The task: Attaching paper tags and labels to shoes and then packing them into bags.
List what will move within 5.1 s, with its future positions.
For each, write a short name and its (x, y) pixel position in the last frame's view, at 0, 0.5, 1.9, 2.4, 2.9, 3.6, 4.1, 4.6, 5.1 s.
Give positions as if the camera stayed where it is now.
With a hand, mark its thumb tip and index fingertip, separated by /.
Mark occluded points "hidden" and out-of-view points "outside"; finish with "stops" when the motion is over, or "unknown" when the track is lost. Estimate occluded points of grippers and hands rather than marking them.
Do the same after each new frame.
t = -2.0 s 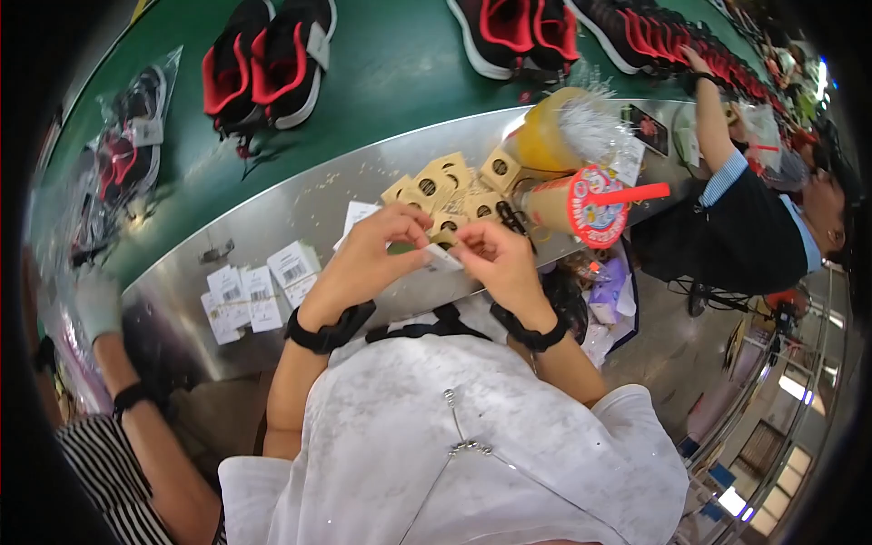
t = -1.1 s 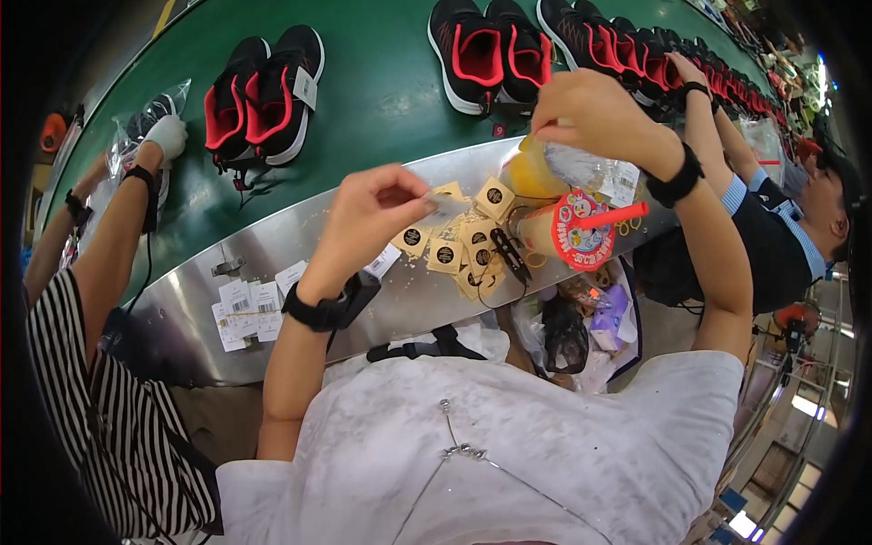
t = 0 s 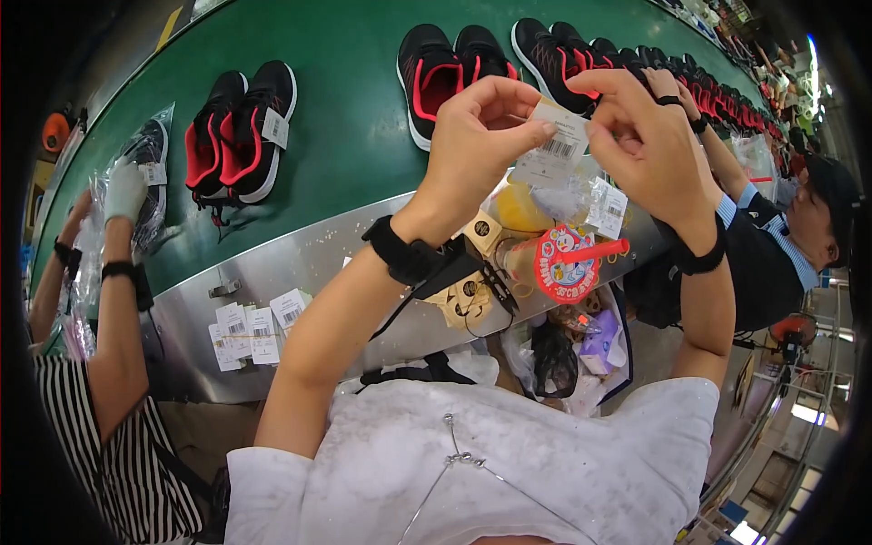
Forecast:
white barcode and brown tag bundle: (552, 143) (555, 122) hidden hidden (490, 115) (499, 92) (468, 96) (463, 96) (461, 83)
pair of black and red sneakers: (450, 71) (450, 71) (407, 92) (344, 90) (328, 91) (309, 103) stops
pair of black and red sneakers: (556, 60) (556, 60) (533, 76) (516, 77) (428, 77) (419, 78) (411, 78) (402, 103) (408, 114)
left hand: (558, 129)/(544, 103) (562, 113)/(562, 100) (435, 149)/(425, 132) (371, 141)/(361, 121) (363, 144)/(354, 123) (471, 85)/(463, 77) (457, 83)/(455, 80) (447, 79)/(449, 81) (443, 75)/(445, 85)
right hand: (601, 127)/(580, 83) (591, 105)/(577, 72) (581, 85)/(575, 83) (544, 92)/(560, 96) (455, 95)/(470, 100) (502, 77)/(500, 76) (474, 78)/(469, 76) (461, 71)/(460, 68) (490, 68)/(498, 72)

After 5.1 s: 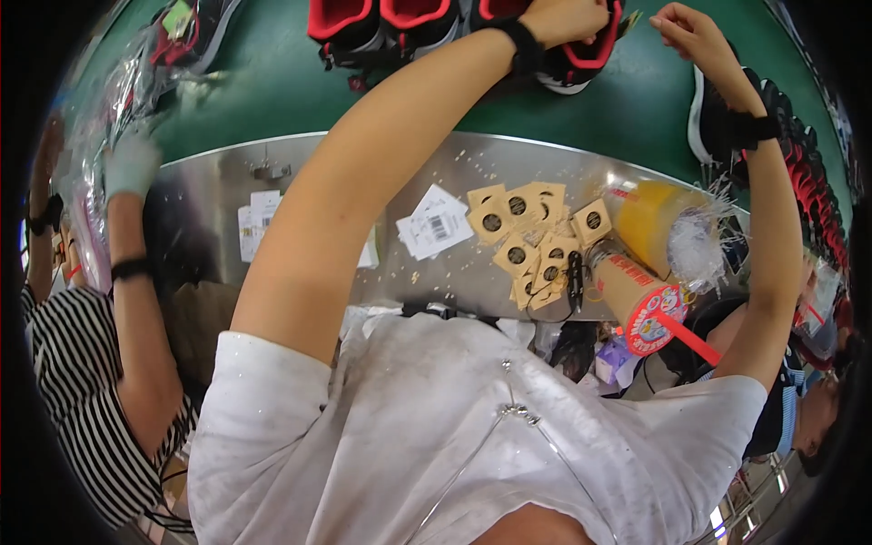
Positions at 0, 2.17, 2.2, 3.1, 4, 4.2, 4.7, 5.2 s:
white, green and brown tag bundle: hidden (437, 236) (437, 237) (446, 261) (591, 228) (653, 243) (702, 255) (699, 230)
pair of black and red sneakers: (552, 38) outside stops
left hand: (607, 3)/(605, 15) (448, 234)/(428, 215) (445, 231)/(426, 215) (442, 244)/(444, 223) (579, 235)/(587, 222) (649, 239)/(662, 231) (714, 252)/(725, 247) (715, 227)/(724, 217)
right hand: (665, 24)/(672, 33) (598, 404)/(590, 399) (551, 349)/(544, 343) (523, 252)/(534, 225) (746, 273)/(753, 254) (743, 258)/(744, 248) (738, 276)/(737, 260) (829, 367)/(840, 356)

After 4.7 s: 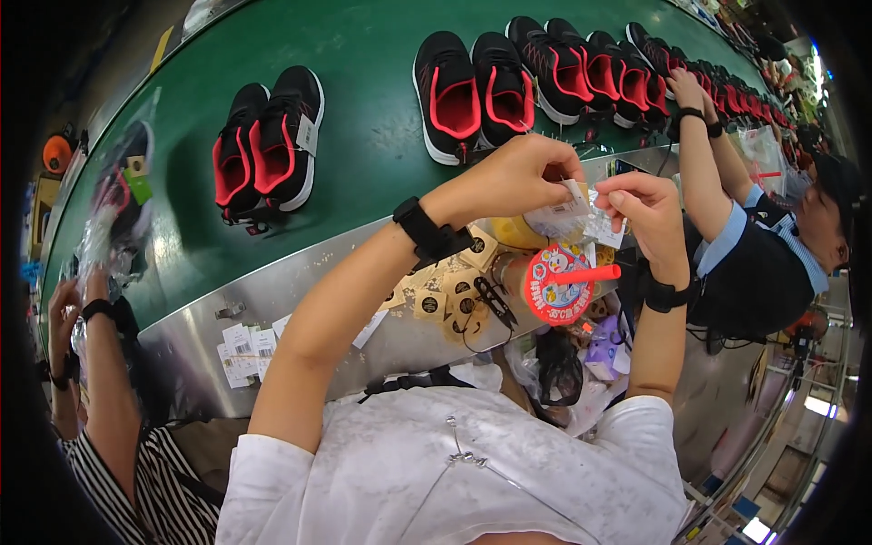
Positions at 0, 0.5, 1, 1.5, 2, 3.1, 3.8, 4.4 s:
white, green and brown tag bundle: (561, 208) (550, 194) (543, 142) (563, 151) (528, 88) hidden (562, 121) (518, 113)
pair of black and red sneakers: (473, 93) (473, 93) (473, 93) (473, 93) (473, 93) (374, 81) (355, 90) (355, 90)
pair of black and red sneakers: (564, 68) (564, 68) (564, 68) (564, 68) (564, 68) (564, 68) (464, 79) (456, 96)
left hand: (568, 199)/(578, 188) (559, 181)/(566, 170) (544, 135)/(530, 109) (575, 148)/(556, 120) (555, 145)/(562, 142) (494, 79)/(465, 68) (495, 141)/(491, 127) (509, 92)/(492, 93)
right hand: (611, 201)/(601, 190) (757, 174)/(756, 152) (611, 146)/(599, 104) (594, 135)/(589, 97) (576, 132)/(569, 130) (673, 110)/(670, 93) (574, 98)/(568, 97) (524, 95)/(515, 94)

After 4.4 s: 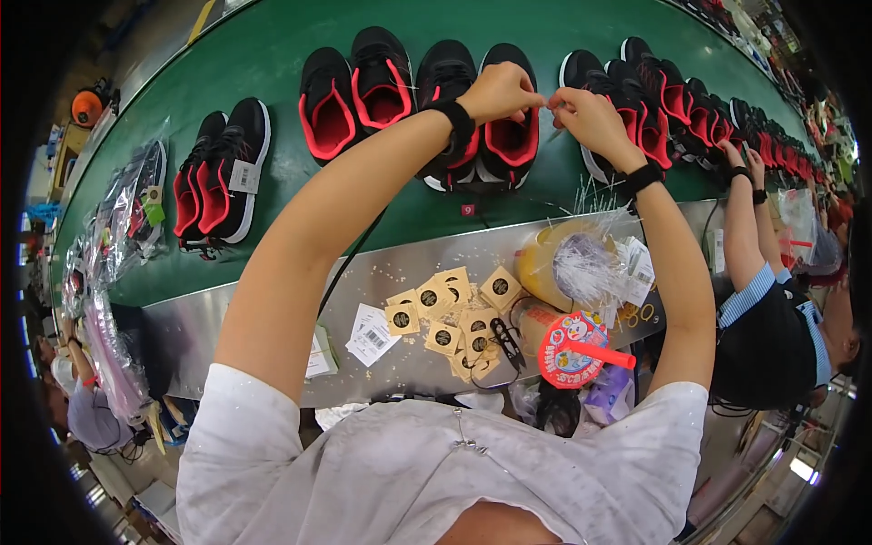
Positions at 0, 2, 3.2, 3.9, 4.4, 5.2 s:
white, green and brown tag bundle: (556, 129) (496, 128) (464, 137) (449, 123) hidden hidden
pair of black and red sneakers: (478, 120) (411, 132) (367, 152) (349, 156) (300, 169) (273, 223)
left hand: (548, 105)/(529, 103) (476, 115)/(479, 116) (443, 124)/(448, 120) (414, 123)/(412, 126) (402, 92)/(409, 101) (398, 108)/(397, 96)
right hand: (566, 110)/(555, 106) (499, 109)/(499, 108) (467, 116)/(468, 115) (454, 100)/(462, 86) (435, 99)/(427, 103) (404, 103)/(400, 104)

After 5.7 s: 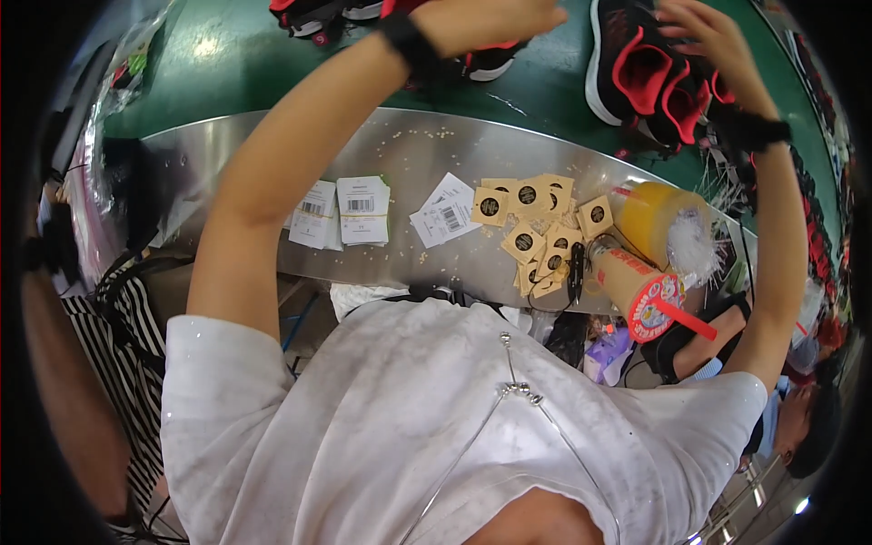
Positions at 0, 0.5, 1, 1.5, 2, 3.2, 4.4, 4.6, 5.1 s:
white, green and brown tag bundle: hidden hidden (447, 194) (446, 195) (509, 209) (700, 257) (745, 211) (766, 203) (788, 181)
pair of black and red sneakers: hidden (745, 171) (745, 171) (745, 171) (745, 171) (745, 171) (745, 171) (745, 171) (691, 40)
left hand: (569, 14)/outside (469, 220)/(465, 183) (457, 184)/(464, 179) (455, 190)/(463, 169) (509, 200)/(515, 186) (716, 259)/(722, 251) (756, 213)/(763, 188) (754, 196)/(768, 195) (709, 127)/(713, 84)
right hand: (685, 13)/(677, 15) (745, 472)/(740, 469) (503, 221)/(519, 204) (526, 210)/(530, 203) (567, 220)/(556, 208) (820, 309)/(820, 296) (782, 228)/(802, 198) (777, 213)/(782, 188) (810, 181)/(805, 169)

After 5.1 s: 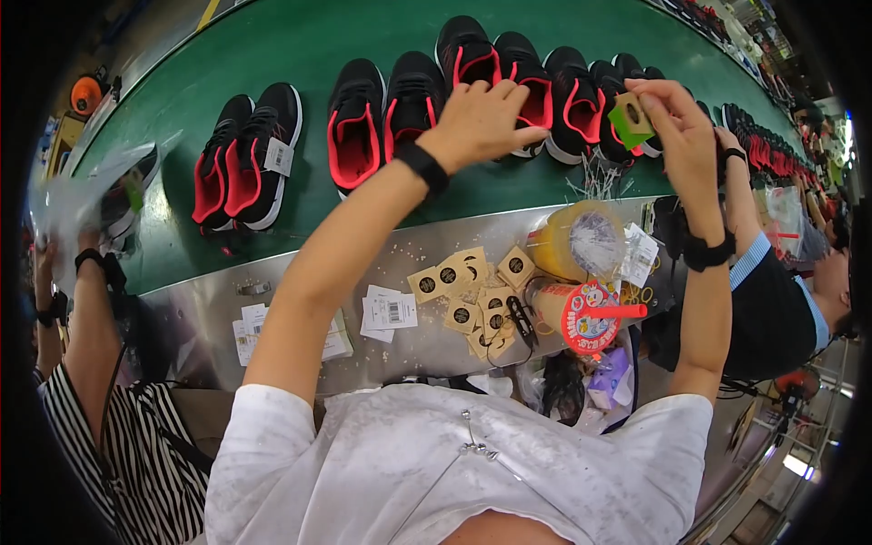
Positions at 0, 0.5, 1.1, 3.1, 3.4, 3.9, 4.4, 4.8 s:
white, green and brown tag bundle: (629, 120) (595, 120) (554, 127) hidden hidden hidden hidden hidden
pair of black and red sneakers: (493, 75) (485, 96) (473, 105) (433, 117) (423, 120) (409, 123) (398, 126) (387, 130)
left hand: (546, 137)/(531, 97) (515, 159)/(511, 133) (528, 123)/(517, 112) (477, 118)/(477, 115) (468, 121)/(469, 117) (452, 122)/(458, 115) (439, 123)/(444, 117) (430, 126)/(436, 120)
right hand: (648, 99)/(638, 93) (614, 89)/(606, 87) (570, 105)/(556, 101) (490, 109)/(491, 110) (482, 108)/(482, 113) (470, 110)/(472, 114) (455, 115)/(456, 118) (450, 117)/(448, 120)

